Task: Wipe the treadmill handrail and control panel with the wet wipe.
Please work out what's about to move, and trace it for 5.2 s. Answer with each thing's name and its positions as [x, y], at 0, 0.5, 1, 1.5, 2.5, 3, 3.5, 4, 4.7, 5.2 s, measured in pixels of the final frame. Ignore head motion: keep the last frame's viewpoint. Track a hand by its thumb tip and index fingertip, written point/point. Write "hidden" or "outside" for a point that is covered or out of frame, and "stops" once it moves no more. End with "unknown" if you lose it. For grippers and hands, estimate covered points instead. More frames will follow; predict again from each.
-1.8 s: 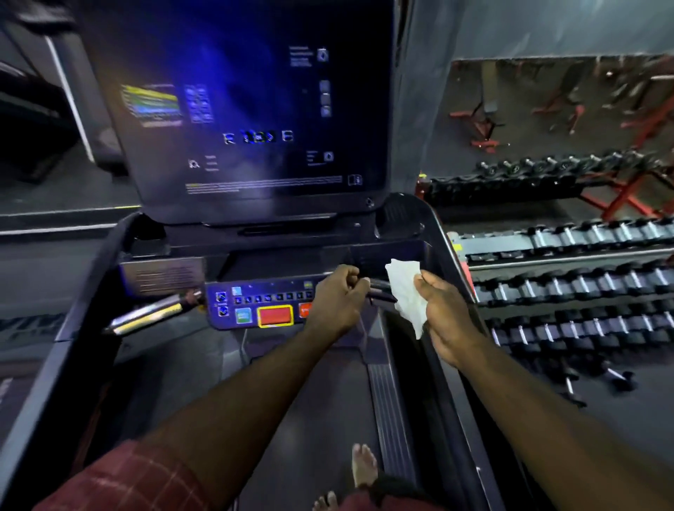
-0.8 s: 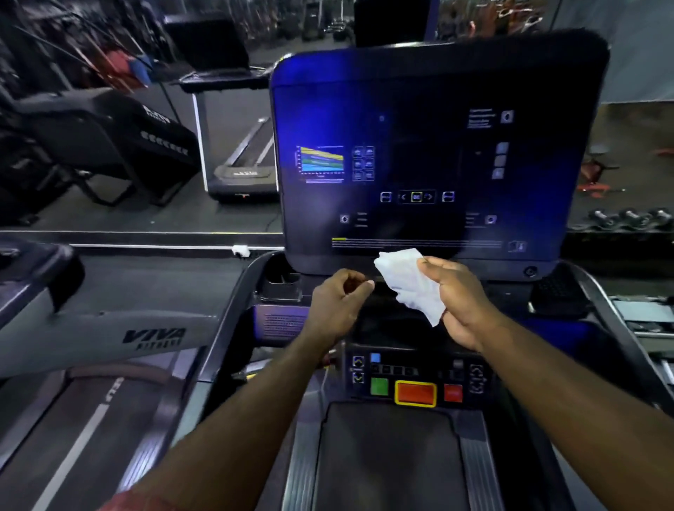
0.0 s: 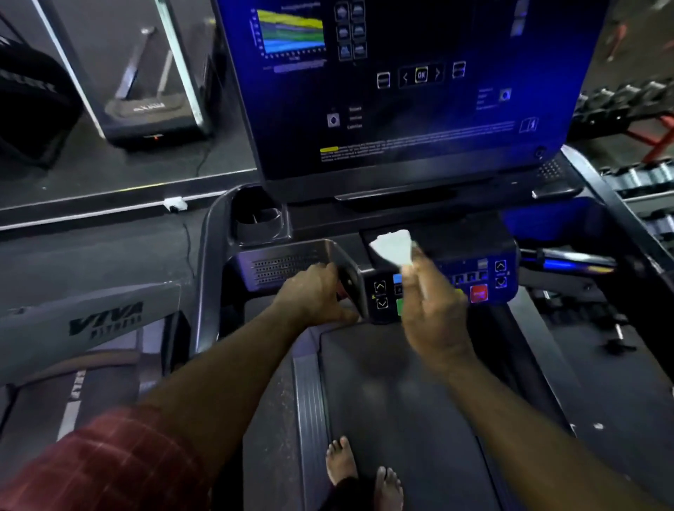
white wet wipe: [394, 250] [376, 272] [382, 288] [386, 298] [401, 273] [403, 276] [445, 266] [484, 286] [503, 274] [514, 275]
left hand: [357, 315]/[336, 276] [358, 309]/[342, 287] [359, 306]/[341, 288] [366, 305]/[342, 290] [355, 306]/[335, 293] [353, 306]/[336, 292] [352, 304]/[341, 290] [365, 323]/[339, 252] [391, 245]/[375, 242] [393, 246]/[375, 244]
right hand: [412, 270]/[410, 253] [350, 314]/[369, 273] [352, 337]/[374, 292] [354, 349]/[379, 304] [379, 315]/[397, 266] [375, 326]/[397, 274] [397, 304]/[439, 263] [443, 331]/[478, 288] [463, 310]/[500, 274] [471, 307]/[509, 276]

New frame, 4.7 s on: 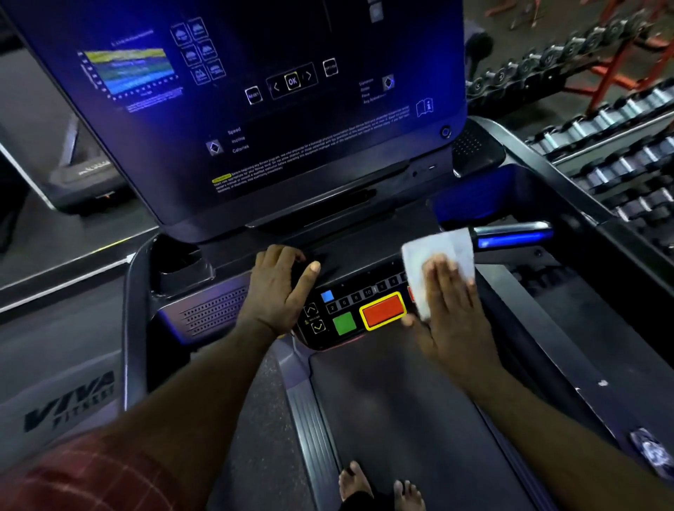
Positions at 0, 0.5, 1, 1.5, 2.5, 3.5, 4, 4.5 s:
white wet wipe: [438, 266] [448, 264] [335, 320] [336, 295] [404, 226] outside outside outside
left hand: [312, 264]/[303, 263] [314, 265]/[304, 265] [285, 254]/[289, 259] [305, 271]/[297, 262] [334, 259]/[301, 256] outside outside outside
right hand: [407, 313]/[435, 266] [414, 308]/[446, 266] [333, 381]/[338, 322] [333, 351]/[321, 300] [393, 246]/[382, 241] outside outside outside

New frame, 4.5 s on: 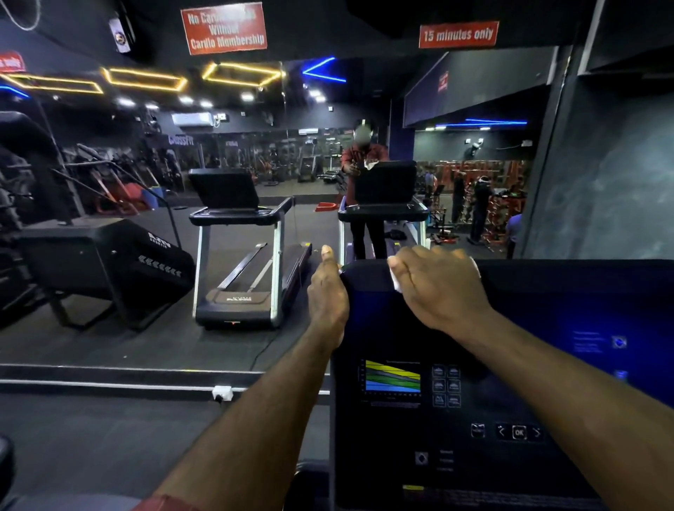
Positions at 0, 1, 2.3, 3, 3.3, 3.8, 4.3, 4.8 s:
white wet wipe: [427, 272] [388, 270] [637, 276] outside outside outside outside outside
left hand: [326, 246]/[347, 266] [332, 245]/[360, 286] [485, 246]/[460, 270] [586, 248]/[530, 265] [604, 250]/[552, 269] [640, 274]/[563, 272] [642, 281]/[569, 264] [642, 334]/[598, 261]
right hand: [399, 256]/[406, 267] [351, 273]/[370, 261] [604, 270]/[608, 267] [651, 273]/[651, 267] [663, 295]/outside [659, 303]/outside [656, 374]/outside [667, 459]/outside

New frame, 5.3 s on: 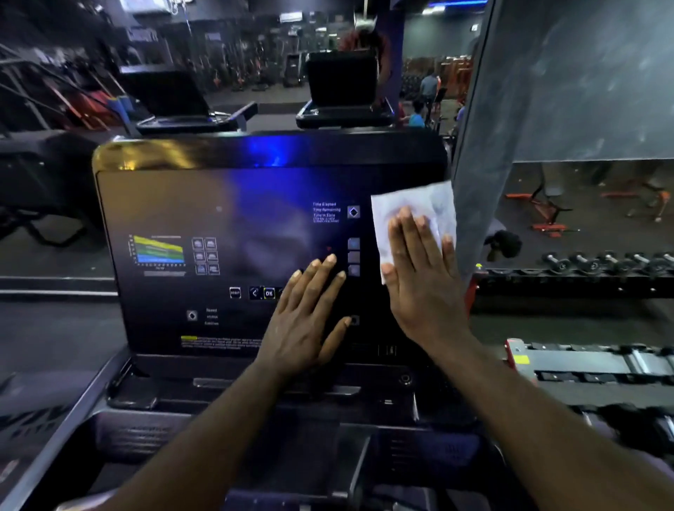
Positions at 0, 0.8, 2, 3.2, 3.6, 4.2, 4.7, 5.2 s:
white wet wipe: [415, 223] [358, 356] [283, 361] [135, 309] [147, 318] [123, 203] [134, 179] [167, 168]
left hand: [343, 316]/[334, 272] [285, 461]/[273, 441] [257, 456]/[253, 444] [116, 337]/[134, 344] [93, 262]/[139, 281] [66, 206]/[138, 220] [86, 209]/[153, 221] [105, 131]/[133, 131]
right hand: [393, 264]/[404, 221] [362, 403]/[344, 360] [291, 416]/[269, 367] [139, 338]/[118, 311] [137, 352]/[131, 313] [115, 240]/[112, 193] [128, 209]/[124, 164] [149, 202]/[153, 157]

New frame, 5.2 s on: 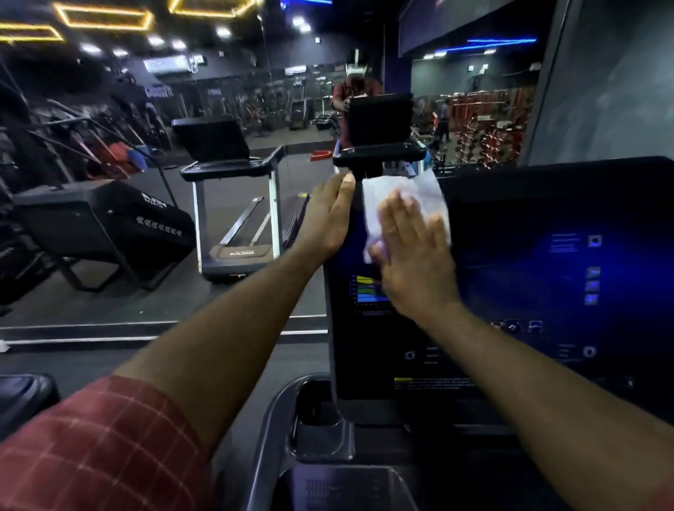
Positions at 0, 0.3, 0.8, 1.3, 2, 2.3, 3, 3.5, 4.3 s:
white wet wipe: [405, 211] [446, 215] [509, 209] [540, 235] [655, 201] [672, 209] [615, 243] [625, 264] [603, 356]
left hand: [350, 179]/[353, 178] [400, 179]/[379, 184] [464, 171]/[430, 187] [537, 168]/[501, 180] [578, 174]/[518, 184] [581, 176]/[520, 179] [575, 218]/[529, 161] [571, 250]/[533, 172] [449, 381]/[421, 340]
right hand: [379, 244]/[389, 201] [430, 246]/[437, 202] [482, 237]/[504, 189] [517, 266]/[522, 220] [602, 237]/[636, 191] [632, 240]/outside [575, 276]/[603, 231] [583, 295]/[609, 252] [571, 387]/[584, 343]

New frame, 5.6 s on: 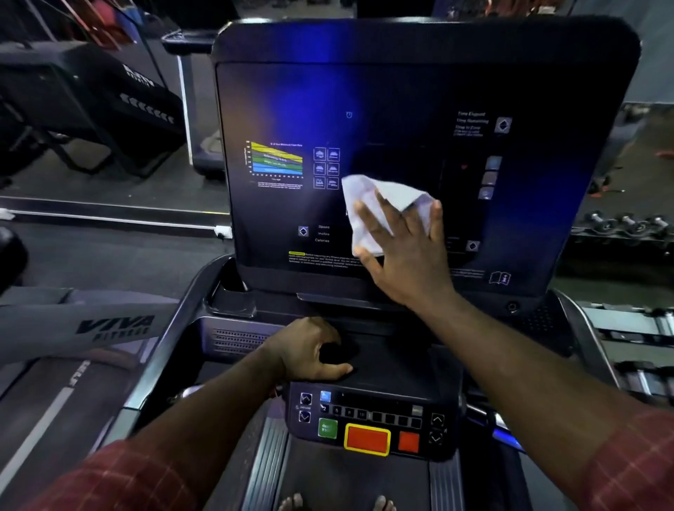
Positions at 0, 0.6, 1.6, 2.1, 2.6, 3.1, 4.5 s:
white wet wipe: [388, 213] [363, 189] [287, 70] [257, 68] [397, 161] [369, 194] [344, 135]
left hand: [352, 362]/[335, 349] [323, 339]/[310, 332] [212, 136]/[258, 158] [216, 129]/[263, 152] [218, 69]/[259, 92] [227, 138]/[258, 157] [252, 6]/[264, 29]
right hand: [364, 248]/[366, 202] [334, 227]/[346, 178] [248, 110]/[281, 55] [240, 105]/[244, 47] [356, 173]/[403, 152] [334, 212]/[376, 188] [298, 163]/[325, 120]

